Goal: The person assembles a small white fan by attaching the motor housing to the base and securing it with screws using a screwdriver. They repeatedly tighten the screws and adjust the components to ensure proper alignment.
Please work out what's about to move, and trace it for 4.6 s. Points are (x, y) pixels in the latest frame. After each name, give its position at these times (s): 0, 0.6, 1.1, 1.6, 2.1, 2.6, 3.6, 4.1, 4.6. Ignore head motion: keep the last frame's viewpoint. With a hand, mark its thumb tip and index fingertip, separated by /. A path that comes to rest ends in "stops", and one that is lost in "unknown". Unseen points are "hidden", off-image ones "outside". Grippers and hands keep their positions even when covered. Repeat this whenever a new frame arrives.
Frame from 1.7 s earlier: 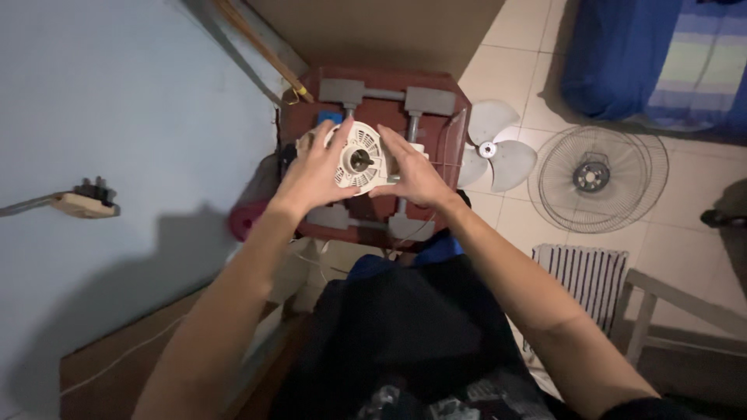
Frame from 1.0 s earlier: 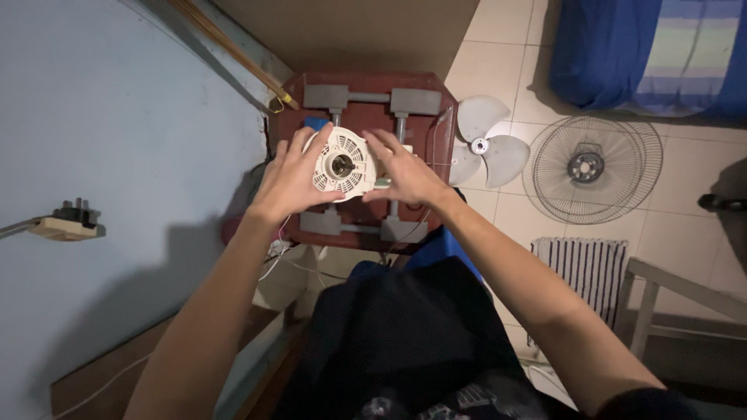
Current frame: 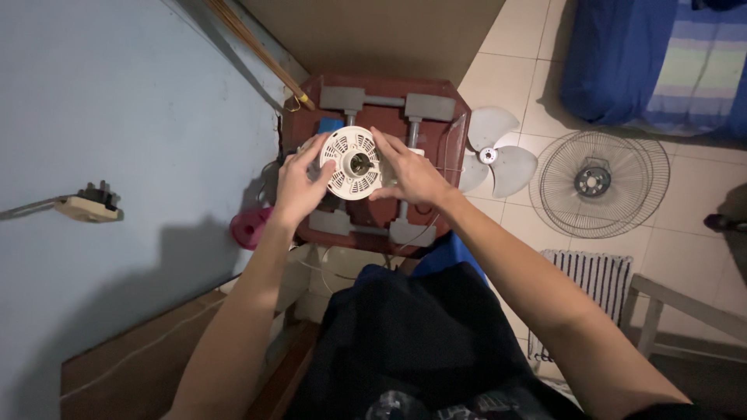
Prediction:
white round vented fan motor housing: (354, 163) (349, 155) (294, 148) stops
left hand: (331, 165)/(325, 135) (327, 151)/(317, 125) (487, 210)/(473, 219) (732, 398)/(723, 391) outside outside outside outside outside
right hand: (372, 204)/(374, 126) (367, 199)/(376, 119) (592, 310)/(587, 306) outside outside outside outside outside outside

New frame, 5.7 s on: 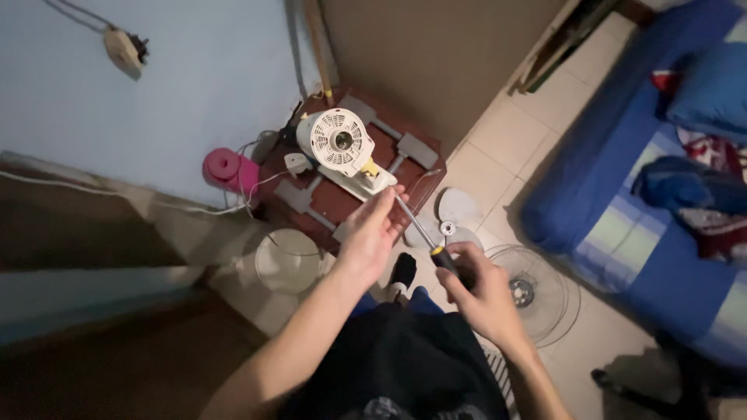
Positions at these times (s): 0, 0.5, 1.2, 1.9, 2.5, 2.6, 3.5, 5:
white round vented fan motor housing: (340, 139) (340, 139) (356, 137) (354, 140) (355, 141) (355, 140) (357, 136) (367, 133)
black and yellow screwdriver: (434, 247) (421, 216) (406, 187) (399, 183) (393, 182) (392, 179) (391, 154) (402, 154)
small silver screw: (394, 192) (391, 172) (369, 151) (367, 152) hidden hidden hidden hidden
left hand: (387, 195)/(397, 191) (389, 189)/(395, 182) (338, 128)/(332, 108) (335, 131)/(328, 114) (335, 131)/(329, 114) (335, 130)/(329, 114) (348, 151)/(344, 107) (371, 172)/(374, 108)
right hand: (440, 273)/(446, 255) (424, 232)/(426, 216) (411, 201)/(419, 187) (404, 195)/(410, 185) (396, 188)/(400, 187) (396, 183)/(401, 184) (411, 160)/(408, 149) (418, 167)/(420, 140)

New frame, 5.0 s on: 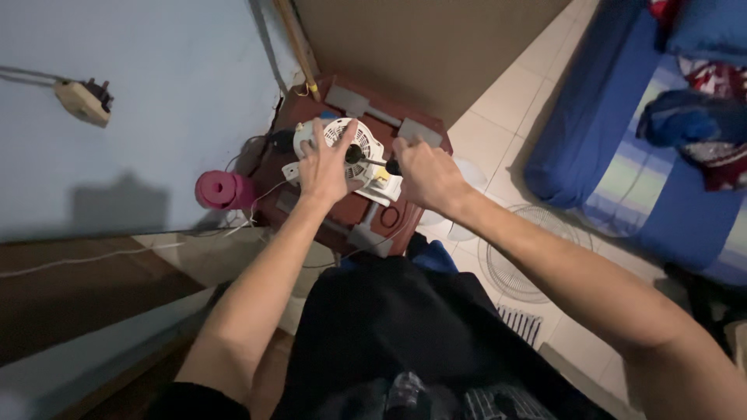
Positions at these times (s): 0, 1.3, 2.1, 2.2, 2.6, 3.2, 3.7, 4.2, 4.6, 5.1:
white round vented fan motor housing: (349, 148) (339, 139) (340, 139) (341, 139) (340, 136) stops
black and yellow screwdriver: (389, 166) (375, 159) (379, 157) (380, 158) (381, 157) (379, 155) (377, 151) stops
left hand: (358, 185)/(352, 118) (359, 162)/(314, 115) (344, 157)/(314, 114) (332, 157)/(314, 114) (333, 152)/(313, 114) (341, 151)/(314, 111) (363, 157)/(316, 108) (364, 159)/(318, 106) (357, 154)/(317, 105) (365, 156)/(315, 107)
right hand: (407, 177)/(406, 148) (399, 167)/(393, 154) (387, 167)/(405, 152) (389, 164)/(410, 159) (392, 161)/(404, 145) (391, 171)/(396, 141) (389, 164)/(396, 143) (388, 156)/(403, 144) (392, 164)/(400, 144) (393, 154)/(396, 141)

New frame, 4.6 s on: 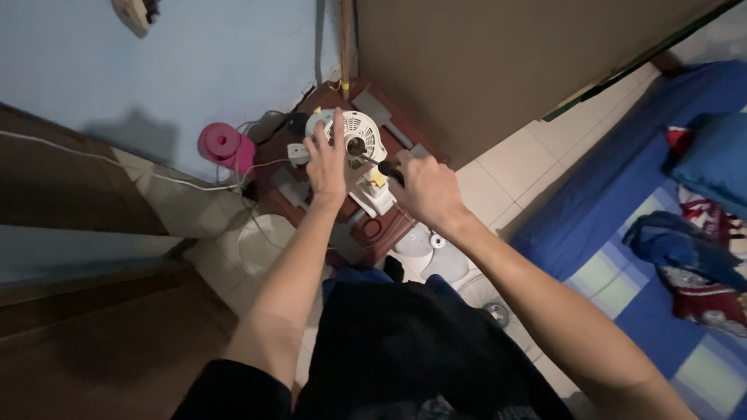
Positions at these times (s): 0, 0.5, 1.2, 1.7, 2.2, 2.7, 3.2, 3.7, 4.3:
white round vented fan motor housing: (354, 140) (353, 137) (351, 138) (348, 138) (344, 132) stops
black and yellow screwdriver: (383, 167) (383, 163) (382, 164) (381, 161) (379, 158) (374, 158) (373, 161) (376, 158) (365, 165)
left hand: (359, 162)/(336, 105) (366, 166)/(334, 106) (360, 167)/(333, 106) (355, 160)/(330, 106) (358, 156)/(327, 100) (361, 158)/(326, 103) (339, 136)/(327, 102) (361, 158)/(326, 102) (358, 159)/(325, 104)
right hand: (392, 181)/(405, 165) (395, 173)/(401, 162) (401, 180)/(399, 157) (393, 172)/(395, 159) (399, 171)/(405, 157) (398, 170)/(406, 156) (385, 177)/(400, 158) (398, 175)/(395, 148) (377, 174)/(384, 167)

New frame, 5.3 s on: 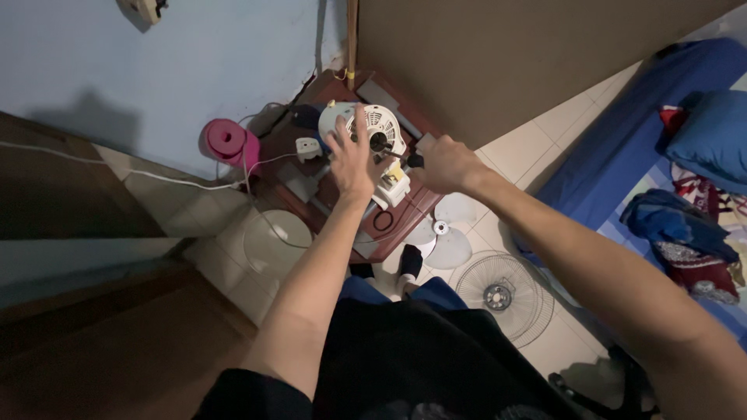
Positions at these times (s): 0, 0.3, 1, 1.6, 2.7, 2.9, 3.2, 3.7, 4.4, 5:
white round vented fan motor housing: (373, 133) (374, 135) (409, 129) stops
black and yellow screwdriver: (410, 161) (423, 160) (585, 379) outside outside outside outside outside outside outside
left hand: (394, 158)/(356, 103) (385, 153)/(355, 105) (455, 268)/(442, 268) outside outside outside outside outside outside outside
right hand: (411, 173)/(427, 150) (431, 171)/(450, 171) (559, 393)/(555, 395) outside outside outside outside outside outside outside

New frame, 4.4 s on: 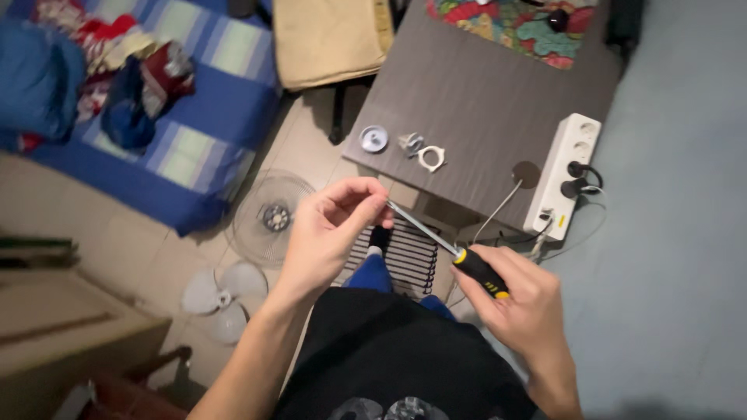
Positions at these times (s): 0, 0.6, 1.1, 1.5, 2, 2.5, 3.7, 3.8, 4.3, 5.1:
black and yellow screwdriver: (459, 254) (307, 312) outside outside outside outside outside outside outside outside
small silver screw: (388, 202) (169, 322) outside outside outside outside hidden hidden hidden hidden
left hand: (378, 201)/(386, 197) (192, 318)/(198, 300) outside outside outside outside outside outside outside outside
right hand: (457, 269)/(470, 251) (312, 337)/(309, 326) outside outside outside outside outside outside outside outside

